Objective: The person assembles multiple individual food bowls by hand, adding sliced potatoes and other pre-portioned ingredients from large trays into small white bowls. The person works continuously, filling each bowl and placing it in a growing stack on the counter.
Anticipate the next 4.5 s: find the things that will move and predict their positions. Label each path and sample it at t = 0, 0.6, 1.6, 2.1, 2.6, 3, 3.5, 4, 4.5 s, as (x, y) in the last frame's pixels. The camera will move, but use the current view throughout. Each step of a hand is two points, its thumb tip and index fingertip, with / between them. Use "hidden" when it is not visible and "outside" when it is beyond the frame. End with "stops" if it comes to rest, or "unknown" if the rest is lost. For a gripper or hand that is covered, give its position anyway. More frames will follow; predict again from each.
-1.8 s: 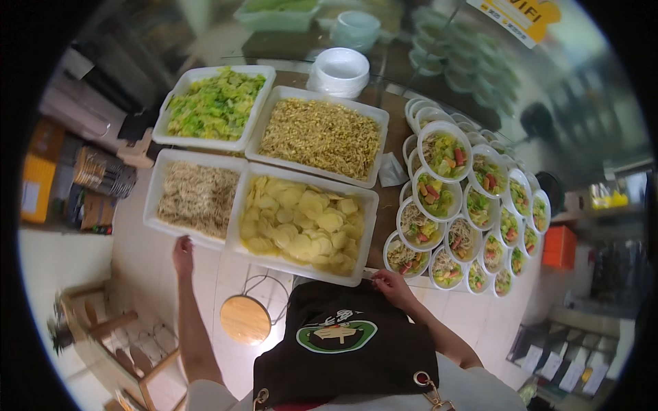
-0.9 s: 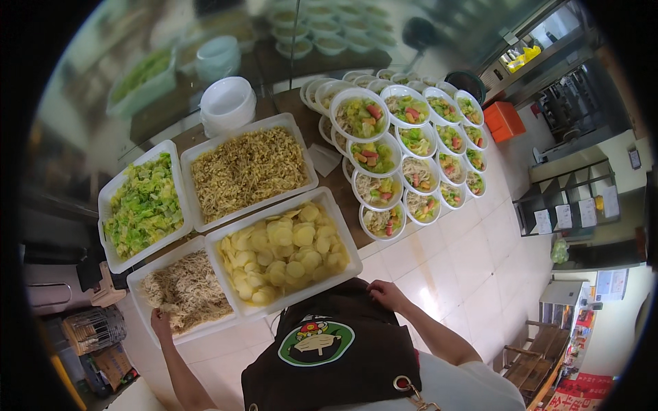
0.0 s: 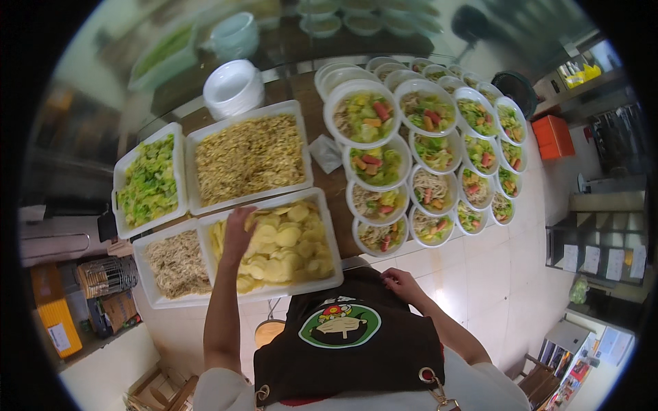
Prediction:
small bunch of potato slices: hidden hidden hidden (332, 196) (384, 159) (390, 155) stops
small bunch of potato slices: hidden hidden hidden hidden hidden hidden hidden (281, 235) (280, 196)
left hand: (255, 223)/(252, 211) (256, 227)/(256, 227) (274, 232)/(269, 227) (332, 188)/(331, 185) (378, 177)/(374, 156) (377, 182)/(382, 171) (303, 239)/(285, 224) (282, 241)/(279, 231) (281, 200)/(280, 192)
right hand: (386, 280)/(383, 278) (396, 267)/(392, 265) (372, 279)/(368, 276) (395, 267)/(391, 263) (439, 254)/(436, 251) (439, 252)/(435, 249) (420, 254)/(416, 253) (416, 256)/(413, 255) (420, 242)/(414, 239)

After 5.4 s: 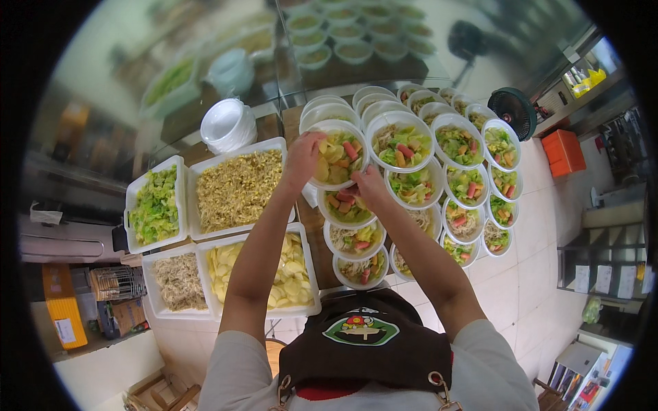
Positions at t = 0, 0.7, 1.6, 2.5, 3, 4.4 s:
white bowl of vegetables and sausage: (334, 155) (314, 199) (356, 264) (280, 226) stops
left hand: (318, 144)/(323, 132) (261, 209)/(262, 199) (272, 277)/(257, 265) (246, 282)/(241, 278) (235, 205)/(239, 205) (248, 264)/(237, 248)
right hand: (353, 175)/(348, 151) (342, 219)/(333, 197) (387, 280)/(380, 254) (302, 241)/(299, 225) (320, 260)/(319, 260) (365, 283)/(362, 282)

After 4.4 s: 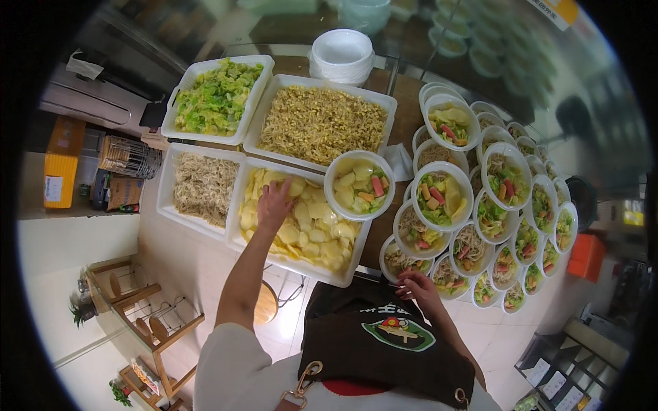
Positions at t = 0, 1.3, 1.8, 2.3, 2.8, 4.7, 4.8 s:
white bowl of vegetables and sausage: (506, 177) (506, 177) (504, 176) (500, 191) (425, 275) (368, 259) (368, 259)
left hand: (291, 202)/(290, 181) (379, 150)/(378, 145) (368, 173)/(368, 167) (475, 182)/(481, 167) (316, 239)/(313, 210) (301, 225)/(303, 212) (302, 225)/(304, 213)
right hand: (407, 281)/(402, 278) (450, 296)/(446, 291) (512, 200)/(502, 194) (506, 223)/(503, 206) (441, 298)/(437, 277) (382, 280)/(380, 262) (383, 281)/(380, 262)

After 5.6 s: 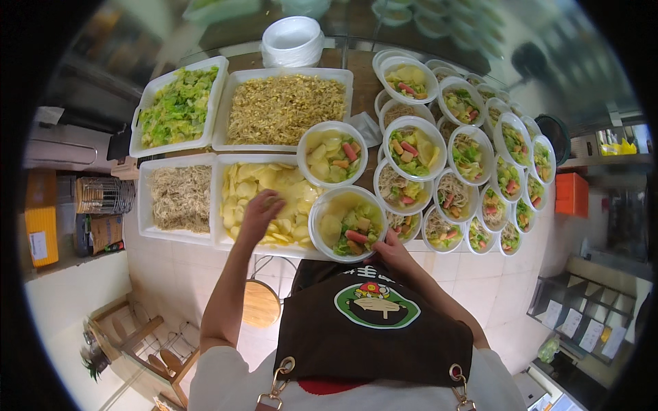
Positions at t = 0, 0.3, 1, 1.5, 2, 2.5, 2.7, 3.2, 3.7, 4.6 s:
white bowl of vegetables and sausage: (347, 224) (340, 225) (323, 229) stops
white bowl of lettuce and sausage: (414, 148) (414, 148) (414, 148) (414, 148) (406, 159) (408, 164) (413, 148) stops
white bowl of lettuce and mushrooms: (471, 155) (471, 155) (471, 155) (471, 155) (471, 155) (471, 155) (471, 155) (471, 155) (472, 160) (451, 188)
small bunch of potato slices: (276, 202) (323, 207) hidden hidden hidden hidden hidden hidden hidden hidden
left hand: (282, 205)/(279, 198) (315, 218)/(317, 203) (272, 192)/(273, 174) (275, 192)/(274, 176) (261, 192)/(261, 182) (240, 189)/(238, 183) (241, 182)/(239, 176) (243, 180)/(241, 175) (243, 168)/(242, 163) (316, 159)/(310, 136)
right hand: (368, 237)/(364, 224) (361, 238)/(355, 223) (371, 215)/(373, 212) (441, 209)/(435, 208) (415, 184)/(410, 169) (411, 192)/(408, 177) (415, 173)/(412, 161) (460, 182)/(452, 181) (461, 183)/(460, 175) (448, 221)/(451, 200)

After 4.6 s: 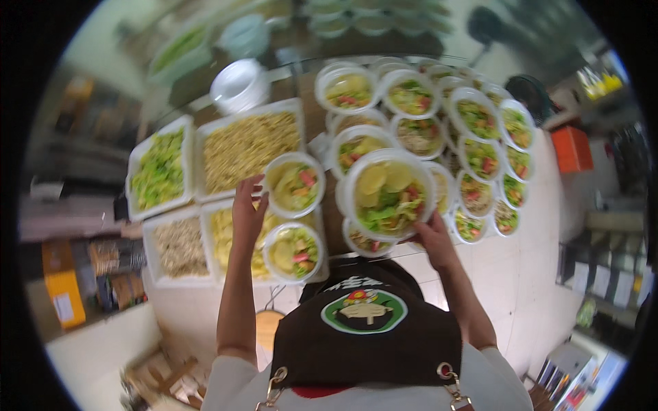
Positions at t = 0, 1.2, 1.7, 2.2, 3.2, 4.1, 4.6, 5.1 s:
white bowl of lettuce and mushrooms: (390, 194) (318, 220) (327, 218) (323, 225) (337, 218) (425, 151) stops
left hand: (273, 196)/(263, 176) (304, 214)/(303, 203) (306, 220)/(310, 204) (288, 204)/(290, 198) (290, 208)/(291, 198) (211, 243)/(206, 238) (253, 236)/(234, 229) (259, 253)/(239, 241)
right hand: (414, 223)/(415, 199) (352, 235)/(349, 217) (359, 238)/(355, 215) (355, 241)/(351, 217) (366, 239)/(362, 219) (434, 180)/(429, 178) (429, 124)/(426, 122) (432, 112)/(431, 112)

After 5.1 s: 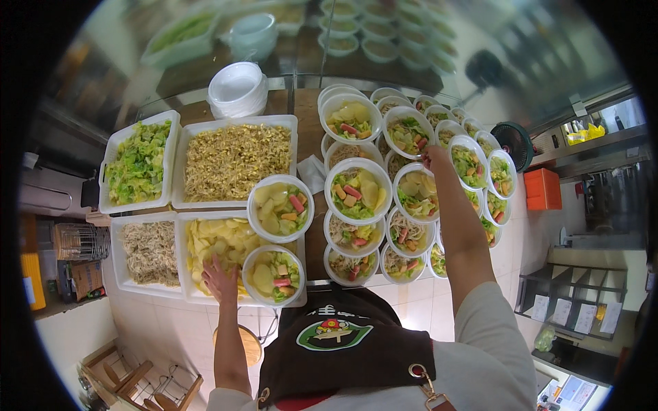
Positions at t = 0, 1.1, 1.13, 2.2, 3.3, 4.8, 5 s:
white bowl of vegetables and sausage: (408, 133) (415, 122) (414, 122) (321, 241) (289, 253) (340, 224) (341, 223)
left hand: (233, 269)/(214, 254) (194, 256)/(192, 252) (193, 253)/(191, 249) (225, 254)/(209, 241) (285, 260)/(286, 243) (306, 228)/(320, 206) (305, 212)/(320, 193)
right hand: (424, 150)/(423, 150) (422, 148)/(423, 148) (422, 149)/(423, 150) (367, 236)/(360, 232) (327, 250)/(320, 243) (374, 226)/(368, 222) (374, 226)/(369, 223)

